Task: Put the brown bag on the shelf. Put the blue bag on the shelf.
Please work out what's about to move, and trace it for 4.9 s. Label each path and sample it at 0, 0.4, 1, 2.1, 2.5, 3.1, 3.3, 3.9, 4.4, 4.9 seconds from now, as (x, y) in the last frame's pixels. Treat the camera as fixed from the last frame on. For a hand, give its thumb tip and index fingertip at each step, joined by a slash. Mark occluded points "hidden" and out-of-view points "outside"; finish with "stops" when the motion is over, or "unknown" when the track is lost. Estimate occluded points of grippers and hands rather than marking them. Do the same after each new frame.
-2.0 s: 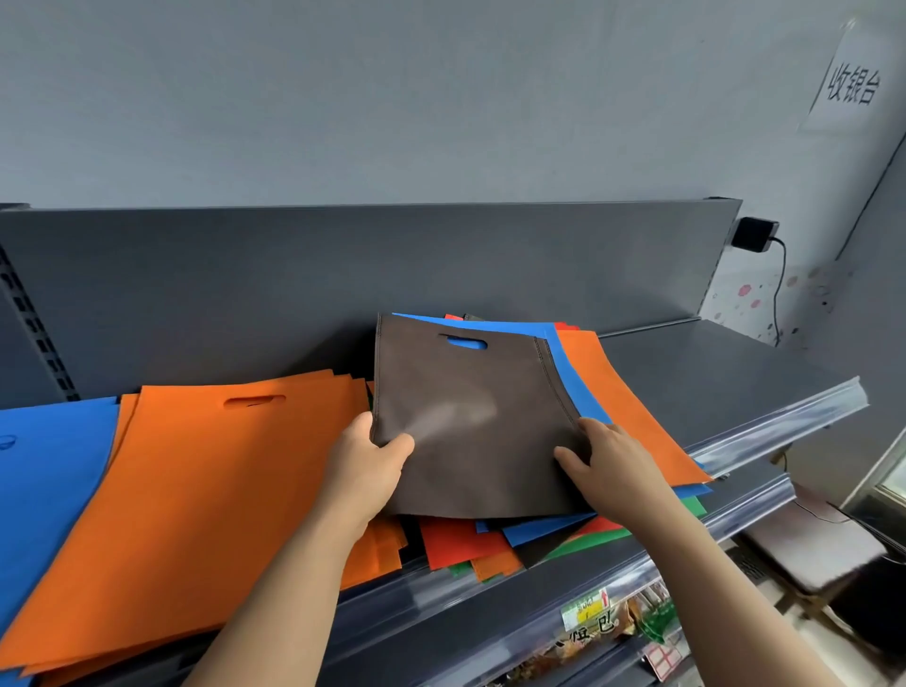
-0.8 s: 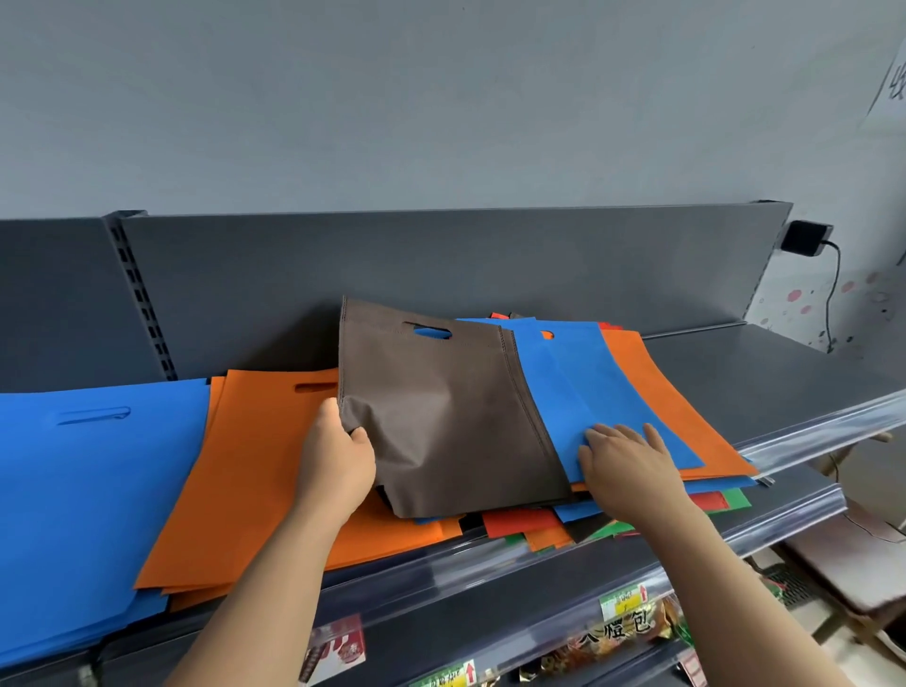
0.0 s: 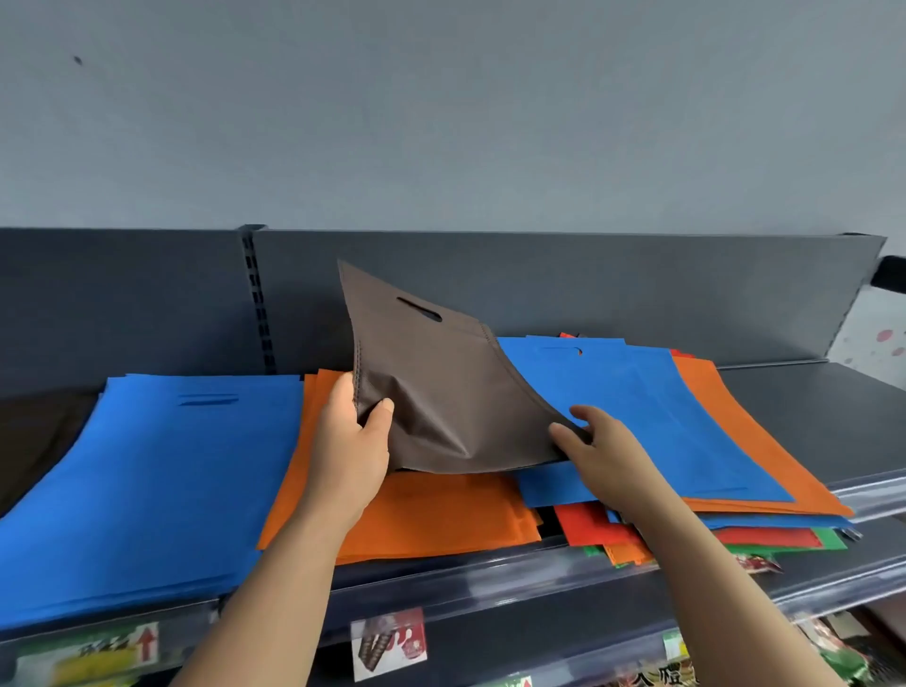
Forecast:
brown bag: (442, 390) (318, 413) (65, 459) outside stops
blue bags: (630, 418) (630, 418) (630, 418) (630, 418) (630, 418) (578, 426) (577, 426) (552, 411) (419, 417) (248, 463)
left hand: (385, 395)/(389, 368) (124, 441)/(141, 417) outside outside/(18, 457) (311, 469)/(321, 442) (519, 431)/(505, 418) (533, 434)/(523, 420) (514, 424)/(514, 410) (339, 443)/(332, 433) (44, 501)/(30, 487)
right hand: (553, 422)/(569, 402) (370, 452)/(355, 415) outside (139, 496)/(181, 452) (452, 468)/(474, 459) (647, 459)/(650, 461) (696, 456)/(720, 479) (669, 453)/(679, 415) (519, 445)/(504, 409) (272, 488)/(267, 443)

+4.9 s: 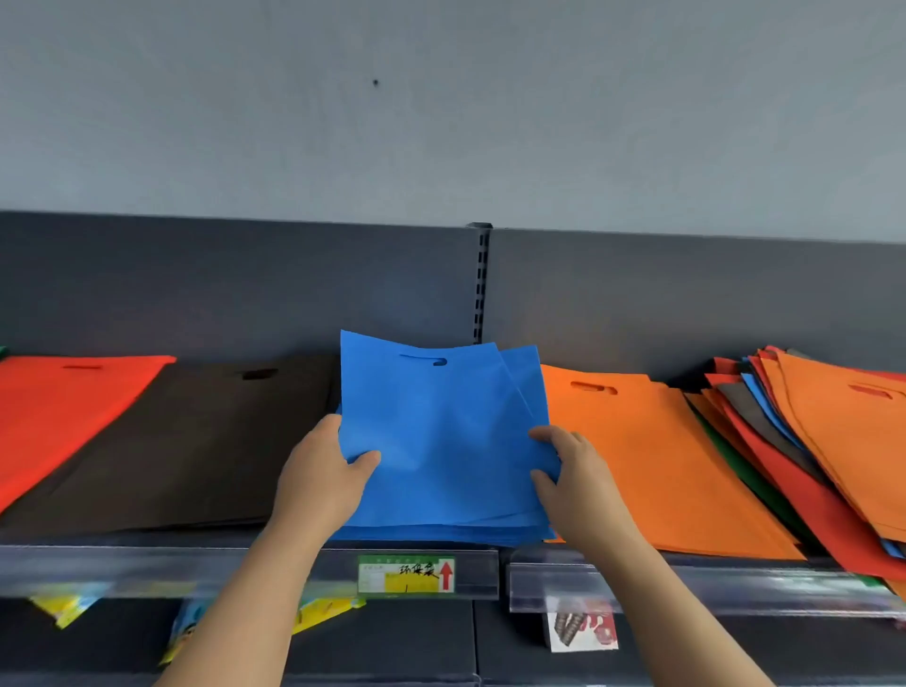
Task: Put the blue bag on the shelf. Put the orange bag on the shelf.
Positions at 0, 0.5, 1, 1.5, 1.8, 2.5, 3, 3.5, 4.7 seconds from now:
blue bags: (442, 436) (431, 445) (399, 429) stops
orange bags: (856, 439) (856, 439) (856, 439) outside outside outside outside outside (665, 454)
left hand: (374, 445)/(363, 432) (350, 463)/(315, 421) (548, 434)/(535, 405) (808, 456)/(784, 442) (842, 460)/(790, 435) (798, 459)/(792, 440) (798, 468)/(790, 454) (748, 463)/(765, 458) (566, 443)/(543, 400)
right hand: (540, 464)/(529, 423) (509, 477)/(518, 465) (664, 470)/(678, 439) outside outside outside outside outside (743, 478)/(746, 451)

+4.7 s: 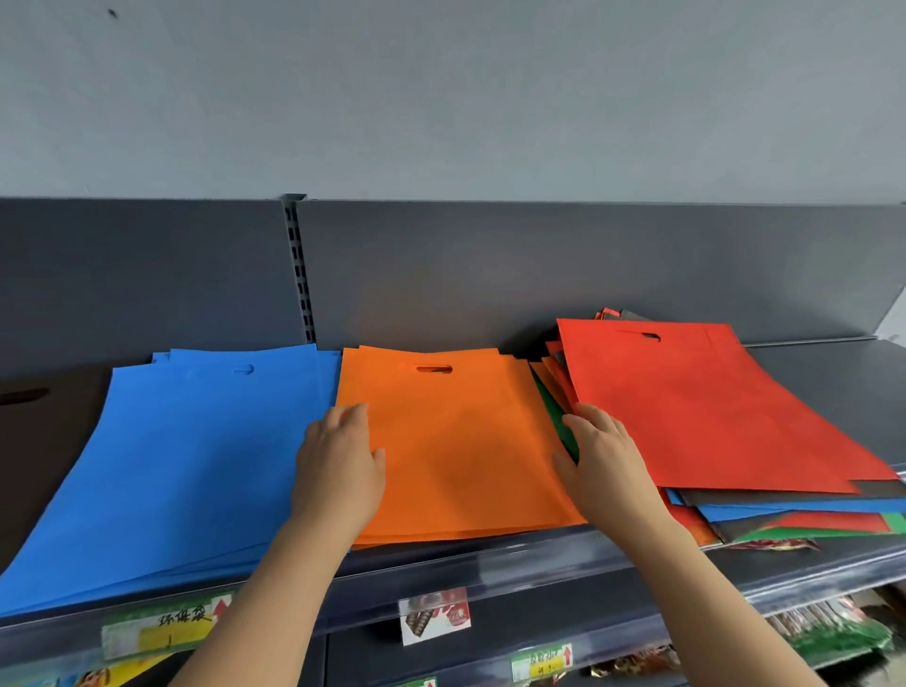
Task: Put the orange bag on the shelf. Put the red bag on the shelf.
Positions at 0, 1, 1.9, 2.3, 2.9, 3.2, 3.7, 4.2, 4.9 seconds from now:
orange bags: (450, 442) (425, 435) stops
red bags: (694, 408) (675, 411) (634, 387) (533, 401) (196, 442) outside outside outside outside
left hand: (380, 437)/(358, 391) (623, 423)/(605, 413) (617, 409)/(596, 395) (528, 416)/(502, 409) outside outside outside outside outside
right hand: (557, 447)/(565, 418) (792, 450)/(783, 434) (756, 446)/(760, 404) (684, 433)/(656, 389) (328, 477)/(307, 425) (58, 562)/(40, 513) outside outside outside

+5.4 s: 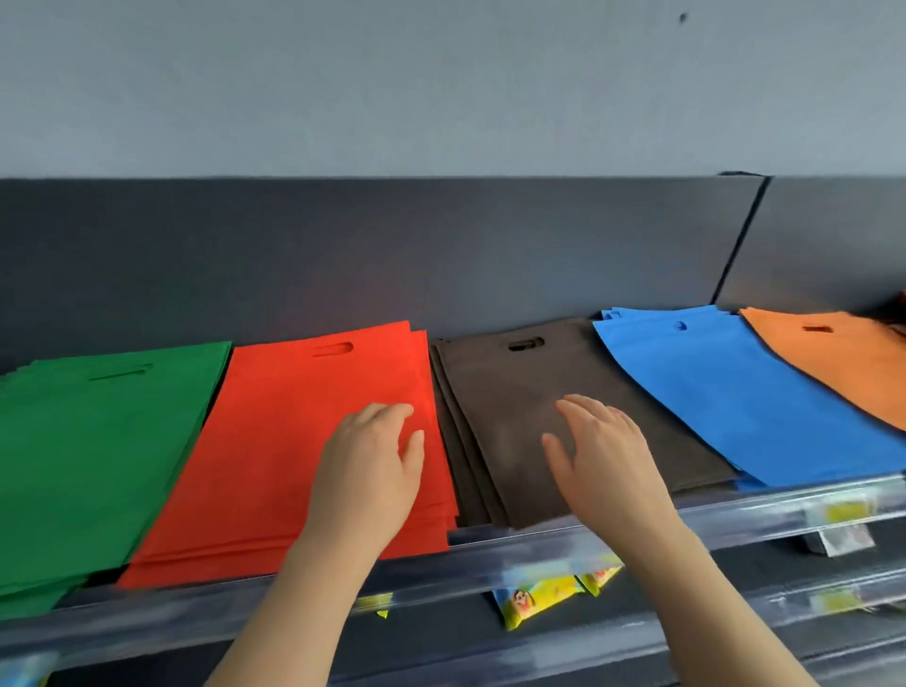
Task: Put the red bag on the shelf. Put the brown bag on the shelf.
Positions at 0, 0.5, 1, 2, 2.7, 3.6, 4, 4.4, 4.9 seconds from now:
brown bags: outside outside outside outside outside outside outside (904, 395) (720, 412)
left hand: (414, 425)/(410, 399) (771, 413)/(747, 386) outside outside outside outside outside (761, 426)/(759, 416) (586, 442)/(571, 446)
right hand: (548, 432)/(556, 400) outside outside outside outside outside outside (894, 397)/(868, 364) (742, 409)/(723, 372)

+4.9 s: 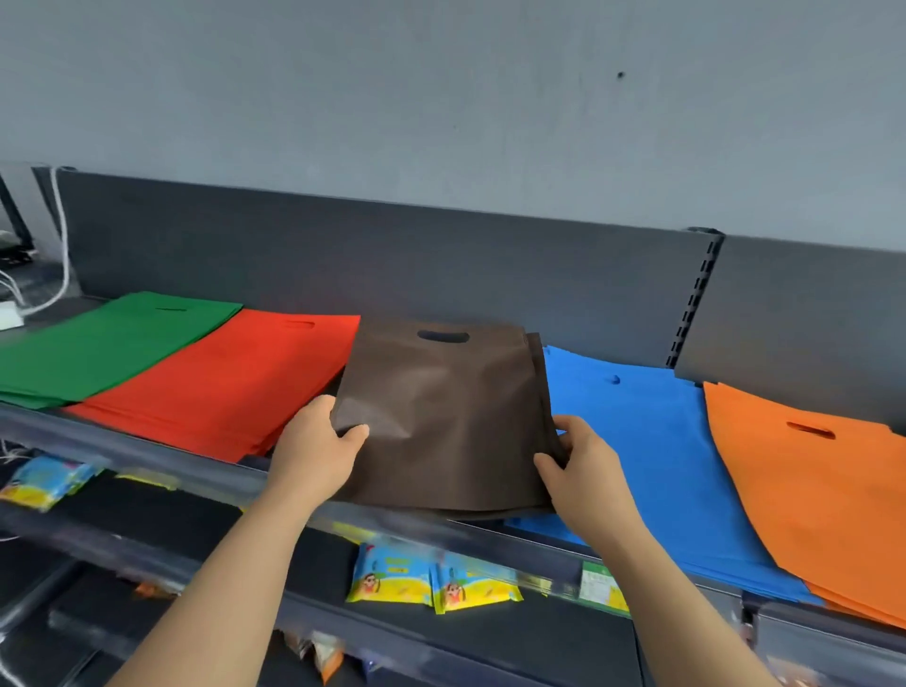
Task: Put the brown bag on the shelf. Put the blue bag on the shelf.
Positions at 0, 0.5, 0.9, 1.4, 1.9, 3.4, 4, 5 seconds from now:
brown bags: (446, 418) (413, 412) stops
blue bags: outside outside outside outside outside outside outside (634, 444)
left hand: (363, 420)/(352, 420) (337, 412)/(322, 400) (383, 396)/(382, 378) (595, 456)/(589, 423) outside outside outside (605, 444)/(590, 451)
right hand: (542, 447)/(550, 410) (487, 452)/(508, 432) (519, 436)/(538, 421) (730, 522)/(748, 513) outside outside outside (809, 502)/(798, 460)

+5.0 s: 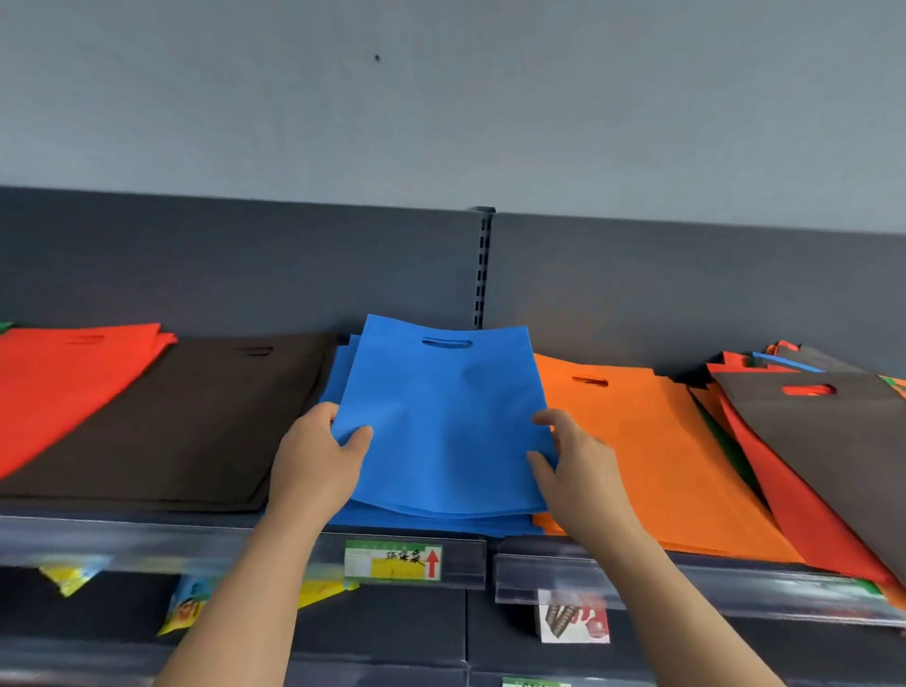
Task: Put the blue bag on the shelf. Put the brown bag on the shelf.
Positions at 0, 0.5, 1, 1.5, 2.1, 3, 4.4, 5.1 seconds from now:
blue bags: (446, 418) (429, 431) (393, 426) stops
brown bags: (842, 453) (842, 453) (842, 453) outside outside outside (216, 435) (201, 419)
left hand: (364, 423)/(353, 431) (330, 435)/(313, 406) (526, 440)/(522, 414) (799, 475)/(772, 461) (797, 475)/(764, 464) (770, 461)/(748, 397) (124, 463)/(103, 414) (98, 435)/(94, 397)
right hand: (537, 446)/(533, 410) (491, 460)/(499, 442) (638, 471)/(648, 448) outside outside outside (329, 440)/(340, 400) (258, 437)/(296, 419)

